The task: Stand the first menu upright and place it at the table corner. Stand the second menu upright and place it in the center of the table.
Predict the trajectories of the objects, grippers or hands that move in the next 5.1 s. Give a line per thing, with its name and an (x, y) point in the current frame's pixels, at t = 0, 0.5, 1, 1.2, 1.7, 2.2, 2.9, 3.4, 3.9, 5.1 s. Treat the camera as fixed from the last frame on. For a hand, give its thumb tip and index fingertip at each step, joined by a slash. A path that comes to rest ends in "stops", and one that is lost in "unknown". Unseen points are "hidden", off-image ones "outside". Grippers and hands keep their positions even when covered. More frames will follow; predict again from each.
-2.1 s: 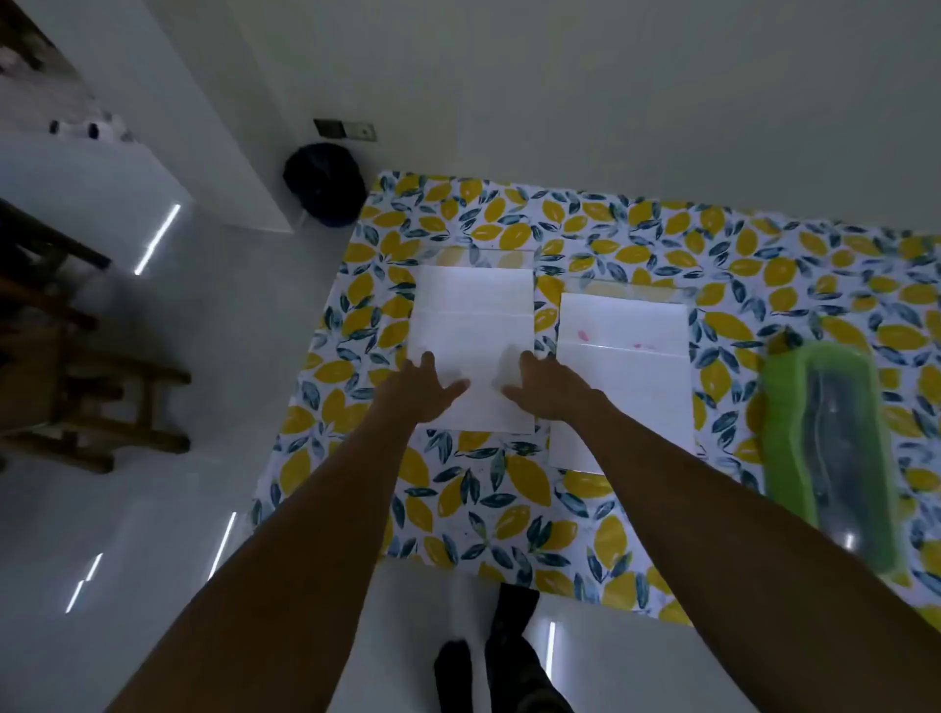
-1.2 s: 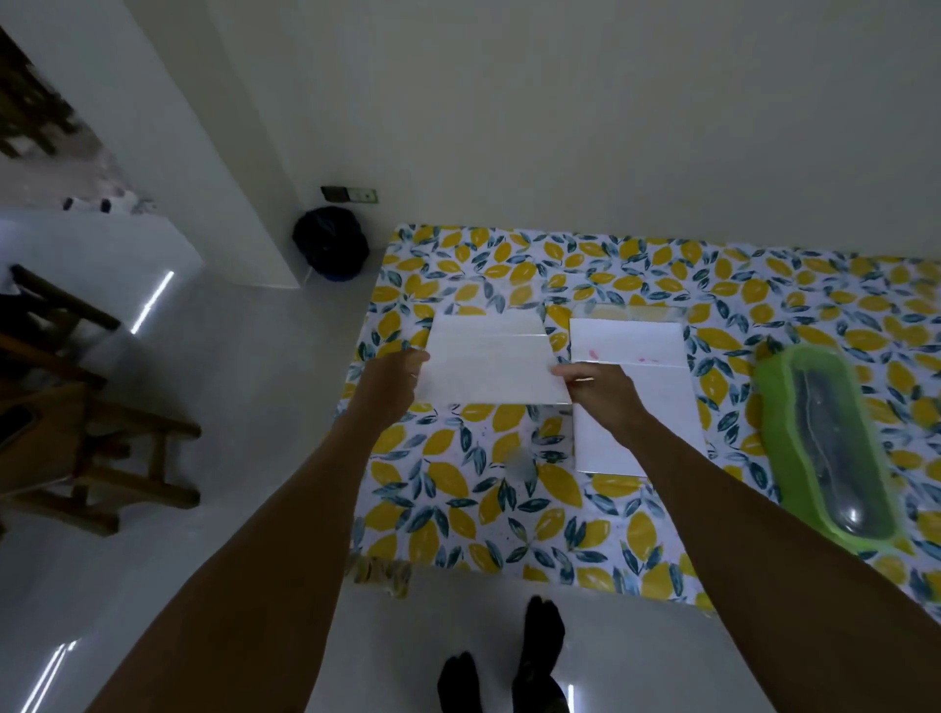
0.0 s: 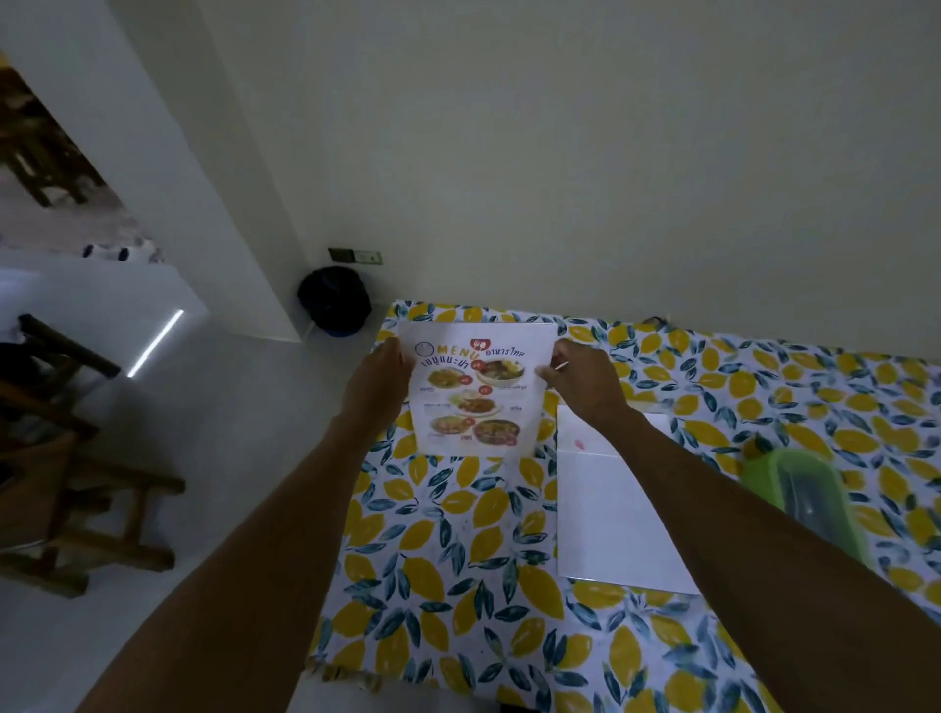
Chinese food menu in a clear stand: (620, 497) (620, 497) (620, 497) (620, 497) (620, 497) (620, 497) (657, 526) (691, 496) (666, 428) (667, 413)
left hand: (408, 356)/(401, 359) (427, 393)/(401, 367) (501, 453)/(479, 403) (572, 499)/(546, 440) (623, 529)/(586, 484) (606, 530)/(573, 512) (573, 533)/(577, 512) (642, 493)/(612, 519) (634, 384)/(615, 399) (594, 445)/(545, 391)
right hand: (538, 370)/(552, 369) (548, 380)/(553, 363) (620, 455)/(639, 420) (684, 501)/(708, 463) (704, 536)/(716, 507) (687, 545)/(689, 519) (790, 563)/(760, 546) (806, 514)/(807, 532) (774, 401)/(773, 409) (696, 446)/(716, 400)

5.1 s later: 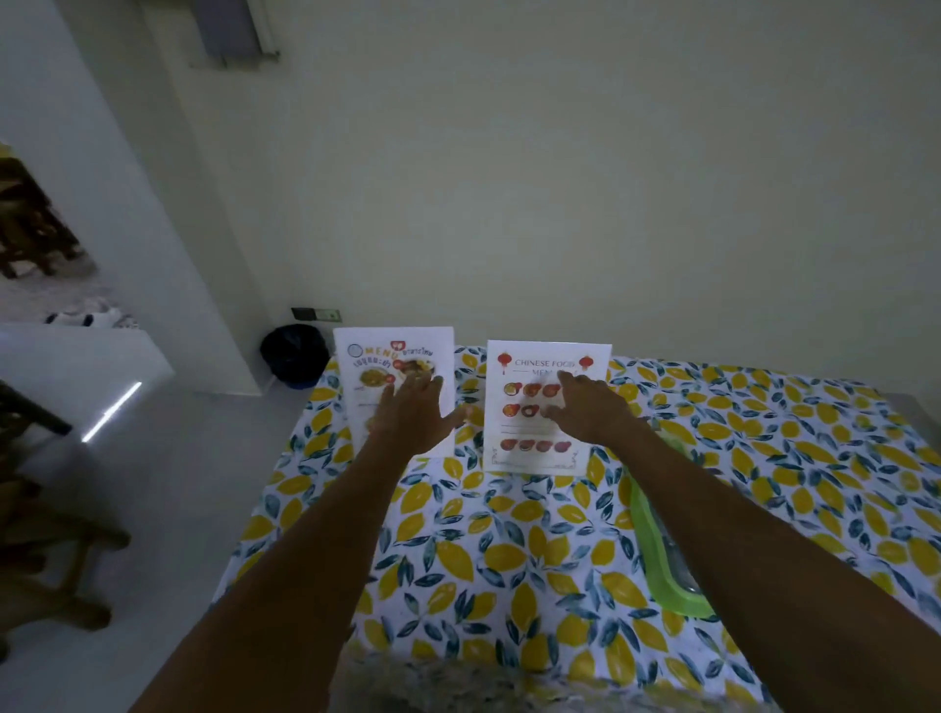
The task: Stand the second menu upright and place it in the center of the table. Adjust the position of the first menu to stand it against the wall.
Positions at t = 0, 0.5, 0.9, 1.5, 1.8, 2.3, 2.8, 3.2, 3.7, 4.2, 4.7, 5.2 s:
Thai food menu in a clear stand: (396, 385) (396, 385) (396, 385) (396, 385) (397, 375) (367, 298) stops
left hand: (469, 406)/(438, 375) (342, 446)/(306, 405) (339, 445)/(310, 410) (352, 414)/(326, 385) (355, 390)/(347, 386) (327, 311)/(322, 305) (341, 310)/(336, 302) (338, 309)/(335, 300) (342, 318)/(337, 301) (341, 325)/(318, 303) (331, 319)/(311, 296) (341, 361)/(321, 321)
right hand: (546, 407)/(565, 377) (410, 443)/(434, 400) (411, 438)/(434, 409) (426, 418)/(463, 398) (427, 395)/(451, 392) (397, 322)/(418, 322) (409, 318)/(416, 320) (411, 320)/(421, 321) (409, 322)/(425, 316) (410, 325)/(430, 309) (386, 326)/(415, 301) (384, 377)/(420, 340)

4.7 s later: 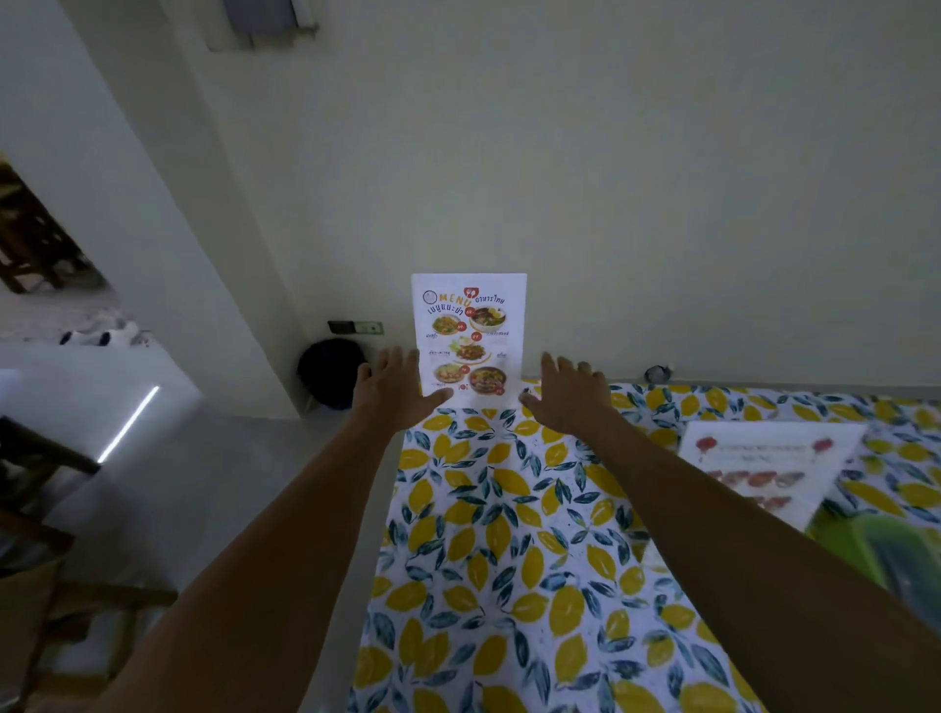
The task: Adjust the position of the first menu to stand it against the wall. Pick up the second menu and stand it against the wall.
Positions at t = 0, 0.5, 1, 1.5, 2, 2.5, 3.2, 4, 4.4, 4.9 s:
Chinese food menu in a clear stand: (757, 488) (757, 488) (757, 488) (735, 489) (762, 462) outside outside outside outside outside
left hand: (451, 390)/(414, 354) (505, 476)/(457, 407) (660, 513)/(609, 441) (684, 522)/(650, 493) (703, 491)/(681, 481) (877, 429)/(853, 419) outside outside outside outside
right hand: (522, 394)/(551, 355) (570, 498)/(604, 433) (767, 548)/(796, 495) (790, 530)/(816, 515) (828, 489)/(839, 498) outside outside outside outside outside

